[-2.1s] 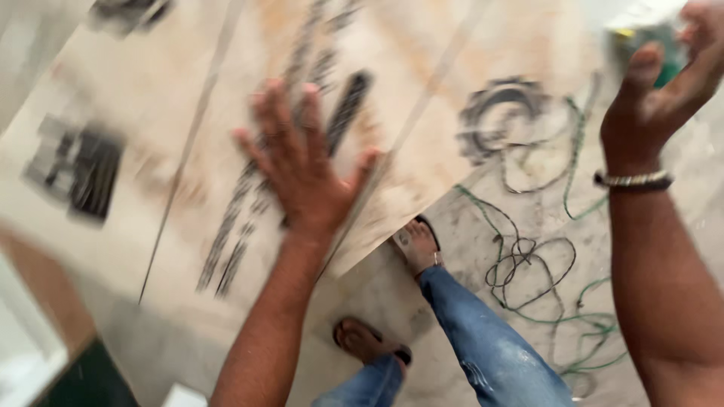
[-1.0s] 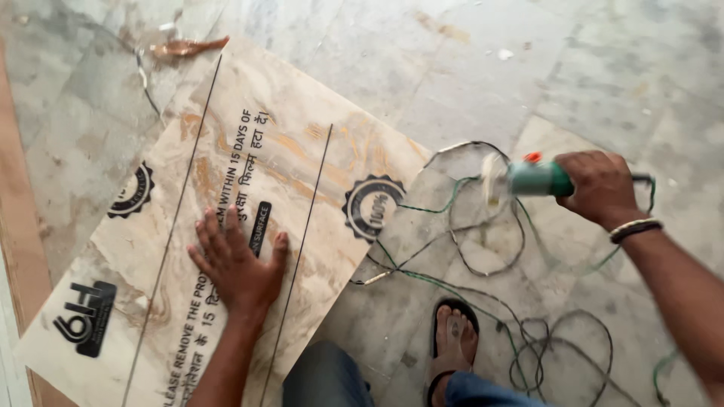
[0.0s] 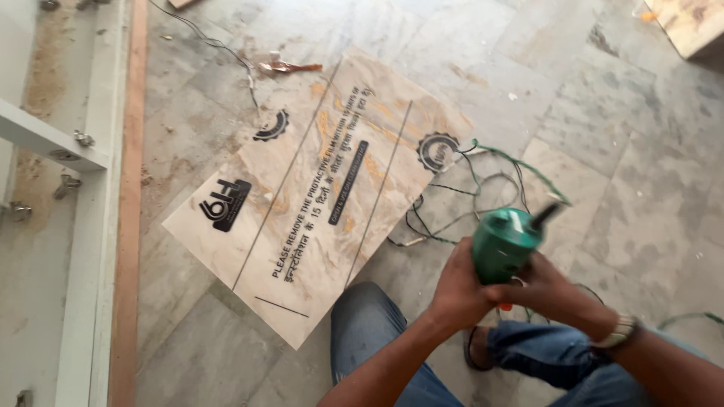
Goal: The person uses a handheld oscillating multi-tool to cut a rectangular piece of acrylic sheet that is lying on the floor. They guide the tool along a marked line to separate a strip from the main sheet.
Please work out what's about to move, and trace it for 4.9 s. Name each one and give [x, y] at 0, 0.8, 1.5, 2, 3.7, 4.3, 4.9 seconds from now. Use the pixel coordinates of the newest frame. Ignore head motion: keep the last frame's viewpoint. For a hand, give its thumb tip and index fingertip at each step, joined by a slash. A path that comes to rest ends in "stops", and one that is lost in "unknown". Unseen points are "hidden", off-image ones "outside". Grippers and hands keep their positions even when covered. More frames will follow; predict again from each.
green handheld power trimmer: [503, 254] [485, 255] [552, 149] [516, 130] [463, 164] [464, 162] [460, 158]
marble-patterned acrylic sheet: [322, 192] [322, 192] [329, 181] [365, 165] hidden hidden [351, 147]
left hand: [515, 290]/[484, 244] [476, 216]/[481, 205] [300, 289]/[302, 285] [395, 281]/[407, 280] unknown
right hand: [498, 280]/[490, 235] [468, 274]/[467, 251] [536, 144]/[552, 129] [483, 141]/[505, 127] [464, 166]/[471, 157] [471, 156]/[471, 153] [438, 165]/[476, 141]

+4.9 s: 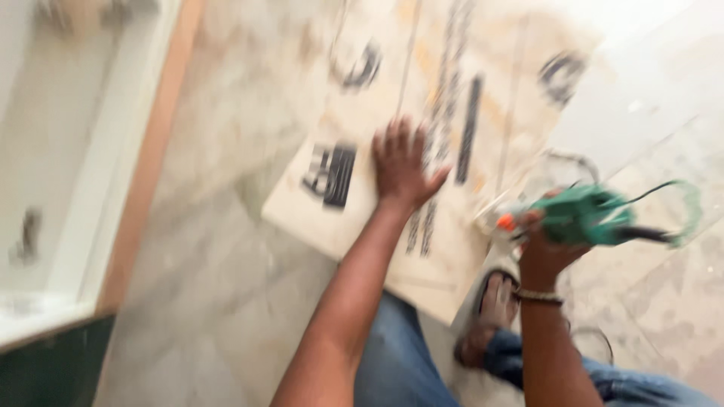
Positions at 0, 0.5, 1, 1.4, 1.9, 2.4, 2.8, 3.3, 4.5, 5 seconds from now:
green handheld power trimmer: [566, 217] [535, 221] [541, 216] [549, 215] [566, 200] [571, 186] [543, 202] [558, 210] [537, 194] [529, 204]
marble-patterned acrylic sheet: [436, 141] [420, 159] [422, 164] [424, 163] [436, 149] [432, 142] [428, 154] [430, 152] [431, 163] hidden
left hand: [448, 165]/[419, 121] [444, 168]/[408, 121] [447, 175]/[413, 126] [449, 177]/[415, 128] [453, 168]/[418, 120] [454, 148]/[418, 105] [453, 144]/[417, 97] [449, 160]/[417, 116] [450, 154]/[419, 112] unknown
right hand: [534, 212]/[593, 205] [502, 219]/[527, 218] [507, 214]/[533, 214] [514, 211]/[540, 213] [530, 196]/[572, 190] [546, 179]/[585, 176] [534, 194]/[562, 188] [522, 200]/[577, 193] [537, 206]/[549, 186] [549, 208]/[548, 195]

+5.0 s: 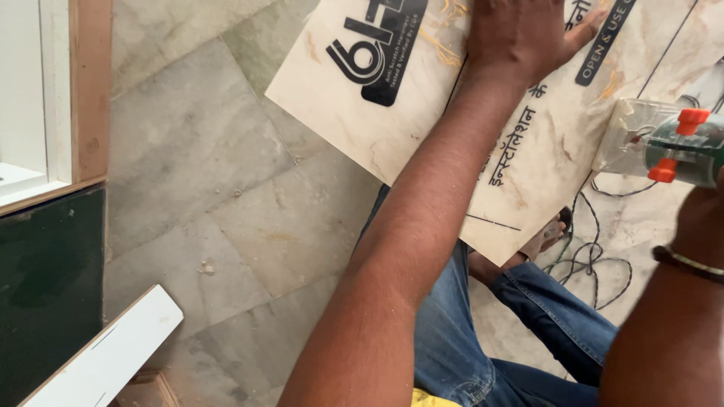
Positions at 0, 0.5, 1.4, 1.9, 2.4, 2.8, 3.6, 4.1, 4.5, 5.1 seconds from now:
green handheld power trimmer: [684, 147] [700, 146] [707, 125] [711, 123] outside outside outside outside outside outside
marble-patterned acrylic sheet: hidden hidden [516, 68] [521, 68] [527, 67] [540, 23] outside outside outside [560, 18]
right hand: [723, 164]/outside outside outside [723, 104]/outside outside outside outside outside [718, 66]/outside outside

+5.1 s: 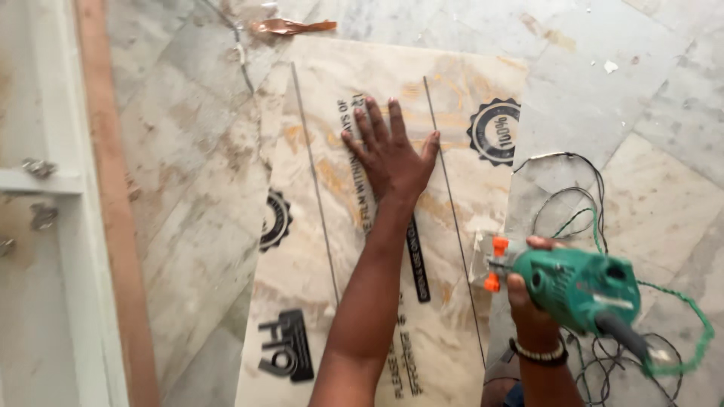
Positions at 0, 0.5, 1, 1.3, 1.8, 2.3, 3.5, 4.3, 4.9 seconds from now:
green handheld power trimmer: [560, 283] [553, 235] [512, 212] [519, 207] [520, 197] [523, 189] [542, 172] [529, 158] [529, 147]
marble-patterned acrylic sheet: [382, 246] [375, 215] [380, 222] stops
left hand: [435, 135]/[389, 100] [429, 120]/[391, 89] [435, 117]/[399, 90] [436, 119]/[401, 92] [436, 118]/[399, 90] [435, 117]/[399, 89] [435, 119]/[396, 88] [437, 123]/[399, 89] [440, 126]/[405, 91]
right hand: [511, 272]/[558, 248] [518, 240]/[561, 214] [514, 218]/[531, 199] [527, 214]/[534, 193] [530, 203]/[535, 184] [540, 198]/[542, 174] [562, 175]/[553, 163] [544, 157]/[539, 146] [543, 143]/[542, 131]

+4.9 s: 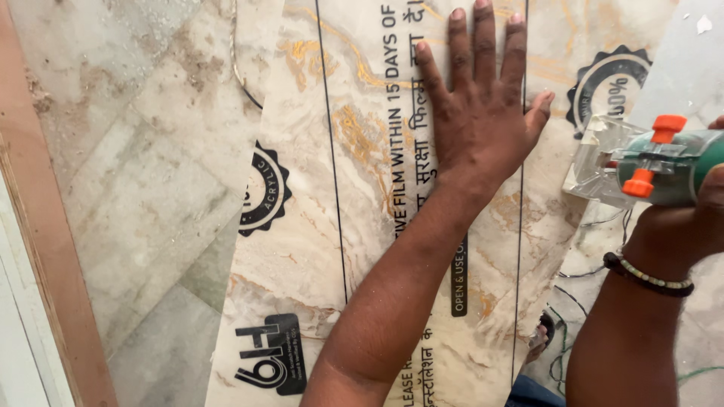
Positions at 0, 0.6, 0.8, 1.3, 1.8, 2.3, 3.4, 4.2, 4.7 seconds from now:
green handheld power trimmer: [677, 166] outside outside outside outside outside outside outside outside
left hand: [547, 96]/[512, 17] [550, 107]/[520, 30] stops
right hand: [720, 173]/[704, 143] [701, 151]/outside [706, 142]/outside [720, 125]/outside outside outside outside outside outside

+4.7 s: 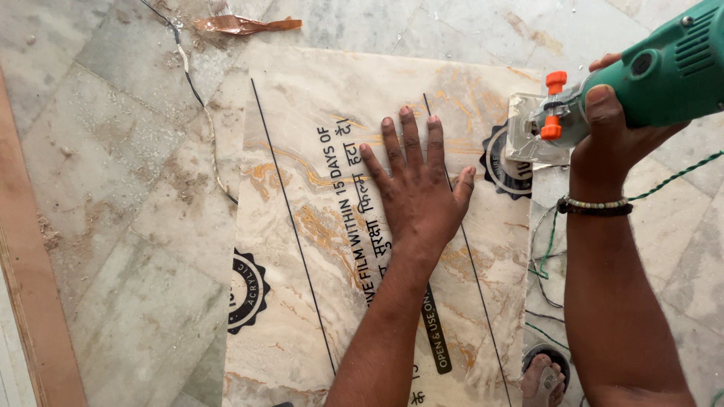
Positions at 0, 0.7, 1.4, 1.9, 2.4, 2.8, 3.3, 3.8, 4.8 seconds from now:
green handheld power trimmer: [636, 81] [634, 70] [632, 58] [628, 45] [626, 38] [624, 31] [624, 23] [617, 18] [611, 14]
right hand: [594, 91]/[650, 68] [595, 82]/[660, 54] [597, 69]/[647, 43] [593, 58]/[664, 30] [590, 52]/[654, 22] [592, 41]/[641, 13] [595, 28]/[635, 5] [588, 22]/outside [589, 12]/outside

